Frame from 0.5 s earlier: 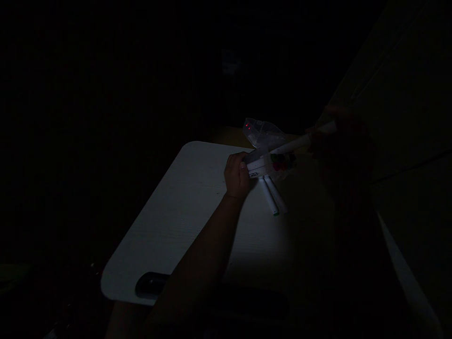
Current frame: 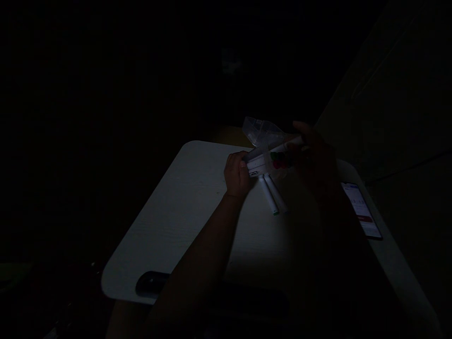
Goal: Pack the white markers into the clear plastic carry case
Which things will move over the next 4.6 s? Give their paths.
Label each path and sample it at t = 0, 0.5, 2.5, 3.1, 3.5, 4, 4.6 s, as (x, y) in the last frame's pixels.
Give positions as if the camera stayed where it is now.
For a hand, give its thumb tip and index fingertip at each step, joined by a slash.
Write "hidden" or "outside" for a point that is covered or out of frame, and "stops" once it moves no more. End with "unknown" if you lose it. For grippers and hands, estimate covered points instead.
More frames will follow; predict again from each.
white marker: (280, 148) (269, 151) hidden hidden hidden hidden hidden
white marker: (277, 194) (277, 194) hidden hidden (314, 127) (285, 142) (269, 149)
right hand: (290, 145)/(287, 125) (287, 147)/(277, 137) unknown

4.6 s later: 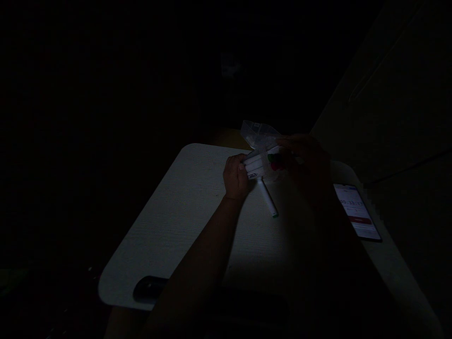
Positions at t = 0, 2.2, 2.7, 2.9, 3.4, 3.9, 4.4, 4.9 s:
white marker with green end: (268, 199) hidden hidden hidden (277, 147) (264, 154) hidden hidden

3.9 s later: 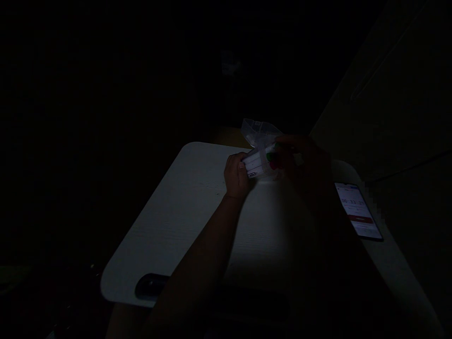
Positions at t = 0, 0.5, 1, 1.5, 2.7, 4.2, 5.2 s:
left hand: (243, 164)/(249, 157) (241, 164)/(248, 156) (245, 156)/(254, 161) (250, 158)/(257, 168) stops
right hand: (279, 147)/(273, 142) (279, 148)/(272, 142) (288, 141)/(292, 127) (290, 138)/(291, 127) (267, 162)/(273, 136) (260, 165)/(263, 135) (262, 162)/(264, 136)

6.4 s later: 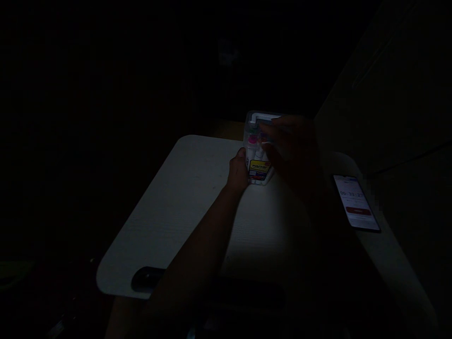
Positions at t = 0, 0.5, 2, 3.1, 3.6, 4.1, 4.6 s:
left hand: (248, 154)/(253, 159) (248, 153)/(253, 158) (247, 149)/(252, 160) (242, 146)/(250, 157) unknown
right hand: (265, 145)/(258, 127) (265, 142)/(259, 128) (279, 171)/(280, 161) (278, 170)/(279, 162) (279, 170)/(281, 162) (301, 144)/(306, 106) (278, 152)/(265, 140)

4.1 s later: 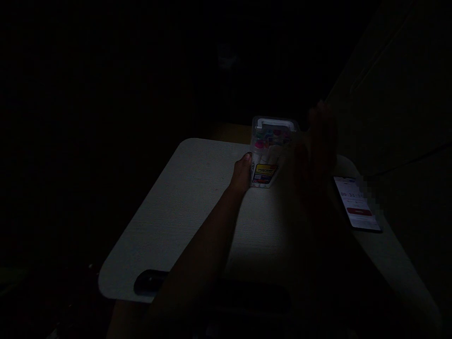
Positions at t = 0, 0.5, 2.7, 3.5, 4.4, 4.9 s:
clear plastic carry case: (269, 154) (269, 154) (267, 153) (268, 153) (276, 152) (280, 154)
left hand: (250, 153)/(257, 164) (250, 153)/(258, 164) (250, 152)/(258, 162) (249, 153)/(258, 156) (276, 179)/(266, 156) (277, 182)/(268, 160)
right hand: (302, 147)/(307, 111) (279, 155)/(266, 143) (273, 157)/(271, 156) (273, 154)/(270, 153) (293, 155)/(294, 127) (300, 144)/(305, 117)

